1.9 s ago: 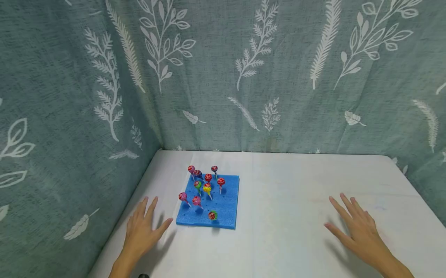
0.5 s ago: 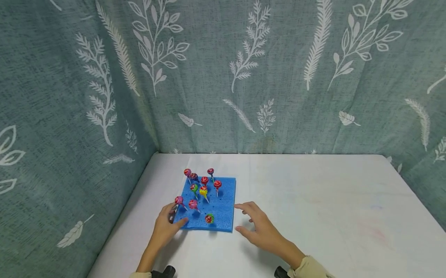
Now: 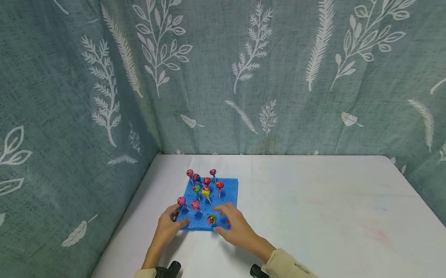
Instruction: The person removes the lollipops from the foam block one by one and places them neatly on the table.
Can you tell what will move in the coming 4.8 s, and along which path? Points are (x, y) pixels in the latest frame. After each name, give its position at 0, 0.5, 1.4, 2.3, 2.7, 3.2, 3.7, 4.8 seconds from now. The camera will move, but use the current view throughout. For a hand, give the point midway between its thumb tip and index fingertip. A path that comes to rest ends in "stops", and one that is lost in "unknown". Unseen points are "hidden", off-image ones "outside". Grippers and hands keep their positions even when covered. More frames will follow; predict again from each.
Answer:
green wrapped lollipop: (212, 220) (210, 218) (210, 212) (224, 193) (231, 188) (239, 179) (243, 177) (247, 171)
right hand: (207, 218) (202, 218) (202, 211) (217, 192) (224, 186) (231, 178) (236, 175) (240, 169)

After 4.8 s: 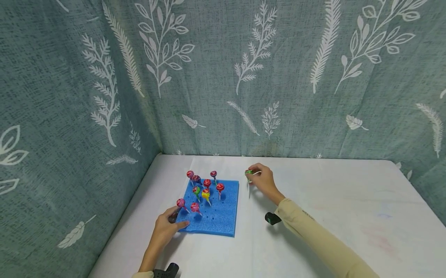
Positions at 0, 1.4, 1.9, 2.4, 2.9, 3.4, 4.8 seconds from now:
right hand: (241, 172) (245, 174) (245, 175) (244, 175) (245, 172) (242, 169) (217, 180)

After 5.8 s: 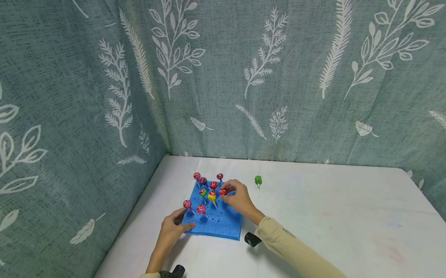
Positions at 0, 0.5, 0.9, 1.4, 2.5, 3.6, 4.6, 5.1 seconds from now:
red wrapped lollipop: (223, 193) (223, 192) (224, 192) (226, 187) (239, 178) (256, 172) (267, 173) (270, 174)
right hand: (215, 192) (215, 192) (216, 191) (218, 185) (231, 176) (247, 170) (258, 171) (261, 172)

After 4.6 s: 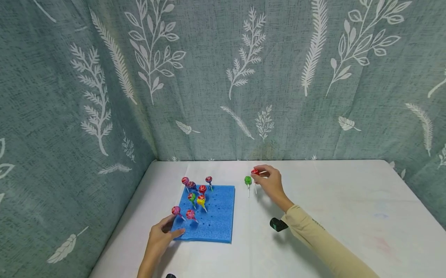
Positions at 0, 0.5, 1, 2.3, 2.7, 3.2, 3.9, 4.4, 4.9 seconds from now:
right hand: (246, 171) (249, 172) (250, 173) (252, 177) (255, 176) (254, 172) (240, 171) (232, 170) (223, 171)

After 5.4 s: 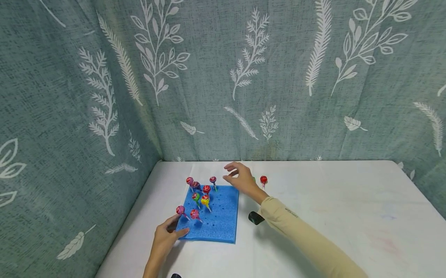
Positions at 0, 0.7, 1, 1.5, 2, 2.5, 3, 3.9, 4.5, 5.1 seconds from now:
purple lollipop with green stick: (213, 180) (213, 180) (212, 182) (214, 183) (215, 176) (224, 171) (234, 169) (253, 169) (263, 170) (270, 171)
right hand: (218, 172) (206, 177) (205, 182) (206, 182) (207, 176) (215, 170) (225, 170) (244, 169) (255, 169) (261, 171)

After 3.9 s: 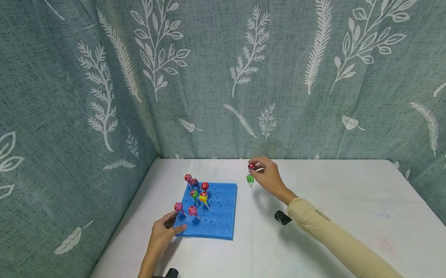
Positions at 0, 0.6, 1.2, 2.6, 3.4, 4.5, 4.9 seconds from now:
purple lollipop with green stick: (252, 167) (261, 167) (268, 169) (272, 179) stops
right hand: (243, 166) (253, 166) (259, 169) (264, 176) (266, 173) (249, 172) (239, 173)

